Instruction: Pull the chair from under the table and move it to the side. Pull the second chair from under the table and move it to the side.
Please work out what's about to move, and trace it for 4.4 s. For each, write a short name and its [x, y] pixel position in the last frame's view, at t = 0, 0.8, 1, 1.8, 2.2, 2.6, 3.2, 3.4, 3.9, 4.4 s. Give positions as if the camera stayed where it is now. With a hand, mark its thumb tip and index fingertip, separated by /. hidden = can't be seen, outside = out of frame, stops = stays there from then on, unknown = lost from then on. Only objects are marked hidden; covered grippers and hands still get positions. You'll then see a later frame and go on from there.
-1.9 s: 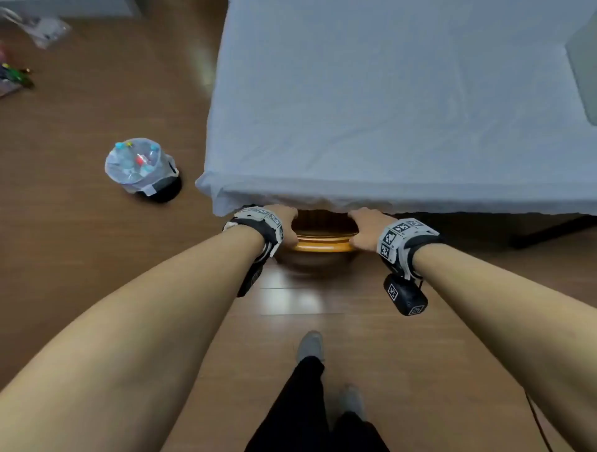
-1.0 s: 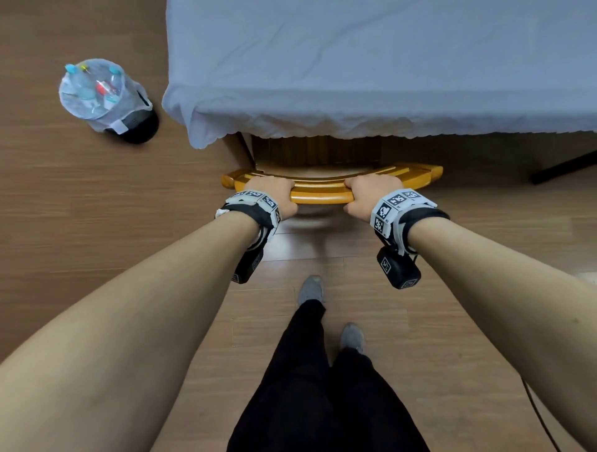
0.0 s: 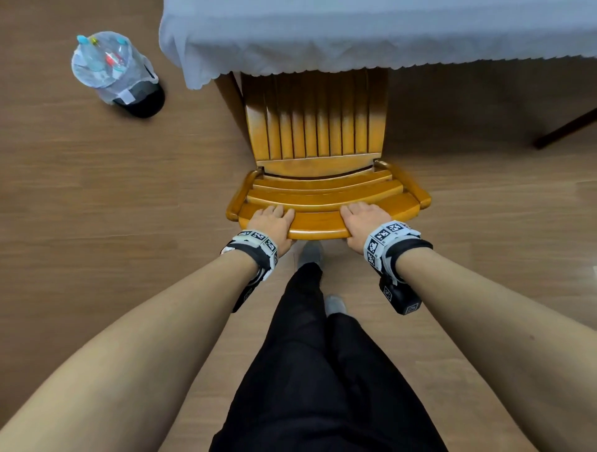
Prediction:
wooden slatted chair: [319, 154] [330, 201] [332, 214] [336, 304] [334, 325] [335, 329] [340, 339] [351, 347] stops
left hand: [296, 236]/[293, 210] [319, 364]/[314, 330] [321, 399]/[314, 363] outside outside outside outside outside outside outside
right hand: [347, 235]/[343, 210] [373, 363]/[367, 330] [372, 400]/[367, 366] outside outside outside outside outside outside/[116, 425] outside/[19, 152]

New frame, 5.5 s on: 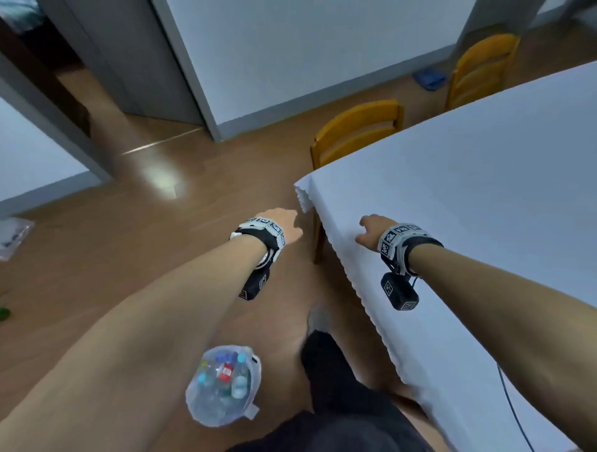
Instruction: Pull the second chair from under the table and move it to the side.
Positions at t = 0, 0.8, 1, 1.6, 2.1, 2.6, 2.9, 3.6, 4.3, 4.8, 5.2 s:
wooden slatted chair: [358, 132] [358, 132] [358, 132] [355, 135] [362, 149] [353, 150] [347, 150] [326, 144] [292, 142] [272, 143] [254, 149]
left hand: [297, 227]/[291, 220] [349, 87]/[353, 87] [353, 86]/[360, 89] [349, 103]/[369, 110] [362, 114]/[367, 120] [355, 106]/[355, 109] [340, 99]/[342, 106] [287, 88]/[299, 95] [244, 92]/[251, 98] [208, 99]/[215, 101] [183, 112]/[187, 113]
right hand: [358, 235]/[364, 225] [367, 117]/[376, 123] [356, 119]/[367, 128] [341, 110]/[351, 136] [337, 122]/[342, 138] [331, 116]/[330, 122] [317, 106]/[319, 115] [274, 98]/[284, 108] [234, 105]/[239, 112] [203, 112]/[214, 119] [184, 126]/[192, 131]

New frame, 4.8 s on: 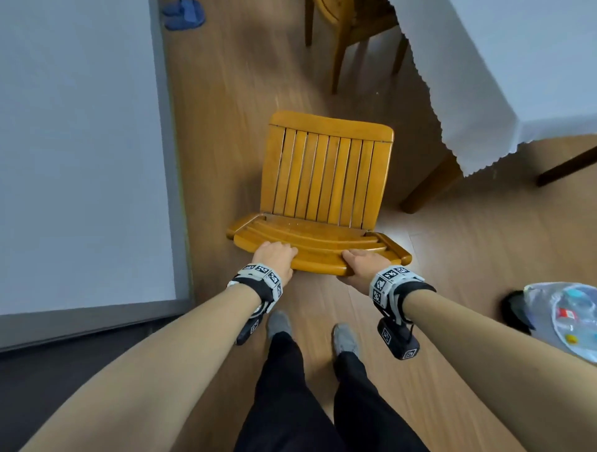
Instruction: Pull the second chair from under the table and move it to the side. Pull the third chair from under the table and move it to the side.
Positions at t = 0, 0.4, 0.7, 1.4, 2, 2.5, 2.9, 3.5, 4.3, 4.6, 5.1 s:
wooden slatted chair: [320, 200] [319, 229] [323, 263] [346, 319] [345, 324] [355, 343] stops
wooden slatted chair: [354, 23] [354, 23] [354, 23] [354, 23] [354, 23] [354, 23] [354, 23] [354, 23] [354, 23] [340, 23] [336, 34]
left hand: [291, 264]/[293, 254] [323, 313]/[318, 307] [344, 362]/[334, 358] outside outside/[414, 441] [441, 272]/[421, 260] [449, 154]/[424, 156] [378, 5]/[363, 8] outside outside outside
right hand: [336, 273]/[341, 258] [370, 310]/[373, 298] [390, 356]/[393, 349] outside/[450, 451] outside/[460, 435] [509, 268]/[492, 248] [495, 130]/[476, 123] [423, 9]/[412, 8] outside outside outside

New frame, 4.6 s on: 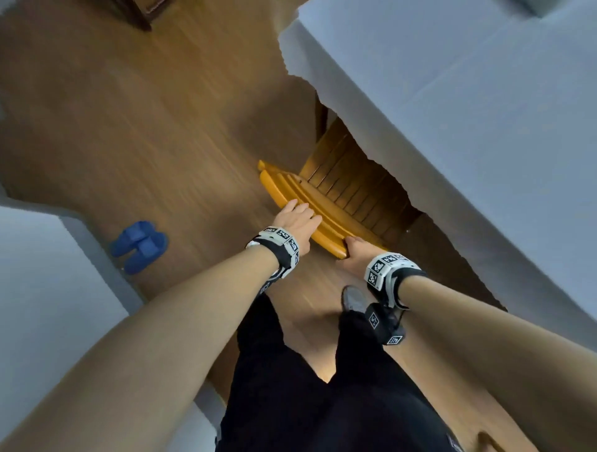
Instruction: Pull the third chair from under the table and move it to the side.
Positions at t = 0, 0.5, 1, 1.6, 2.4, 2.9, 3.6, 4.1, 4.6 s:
wooden slatted chair: [340, 200] [344, 218] [332, 245] [287, 264] [230, 226] [208, 190] [204, 190] [192, 219] [186, 256]
left hand: [306, 239]/[319, 215] [272, 241]/[285, 238] [209, 242]/[231, 244] [152, 190]/[173, 207] [146, 78]/[154, 104] [154, 29]/[156, 54] [162, 38]/[155, 54] [141, 87]/[136, 95] [156, 173]/[149, 175]
right hand: [336, 262]/[343, 247] [299, 275]/[312, 267] [212, 279]/[234, 277] [130, 225]/[161, 235] [118, 91]/[130, 117] [114, 39]/[130, 62] [99, 40]/[119, 61] [80, 88]/[89, 91] [96, 151]/[107, 155]

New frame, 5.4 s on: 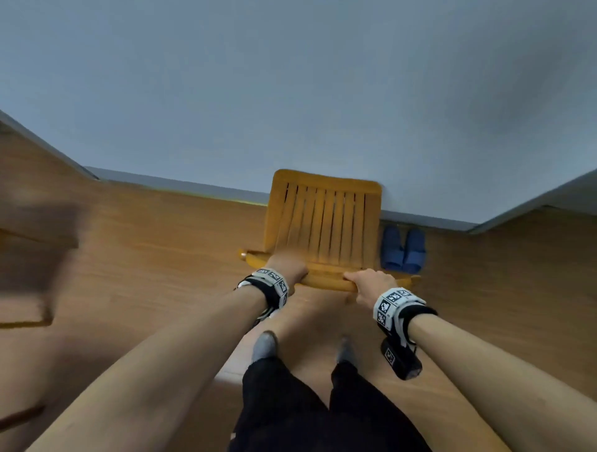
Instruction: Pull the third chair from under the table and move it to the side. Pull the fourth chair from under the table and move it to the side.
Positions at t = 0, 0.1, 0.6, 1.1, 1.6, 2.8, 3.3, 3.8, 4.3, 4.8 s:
wooden slatted chair: [21, 280] [21, 280] [21, 280] [21, 280] [21, 280] [21, 280] [21, 280] [21, 280] outside outside
wooden slatted chair: [324, 235] [316, 234] [311, 250] [359, 254] stops
left hand: [289, 281]/[300, 277] [287, 284]/[298, 282] [282, 312]/[296, 301] [139, 318]/[146, 287] outside outside outside outside outside outside
right hand: [357, 291]/[346, 284] [354, 295]/[341, 285] [344, 327]/[338, 312] [206, 296]/[212, 278] outside outside outside outside outside outside

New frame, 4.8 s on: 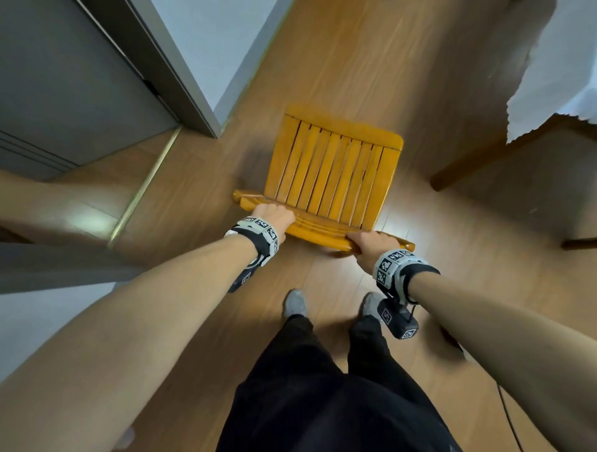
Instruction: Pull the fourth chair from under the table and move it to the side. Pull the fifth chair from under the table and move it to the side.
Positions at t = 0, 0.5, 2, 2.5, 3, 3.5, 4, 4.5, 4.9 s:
wooden slatted chair: [326, 185] [351, 141] outside outside outside outside outside stops
left hand: [281, 229]/[288, 219] [328, 148]/[331, 145] outside outside outside outside outside outside outside
right hand: [361, 252]/[350, 249] [407, 166]/[396, 165] outside outside outside outside outside outside outside

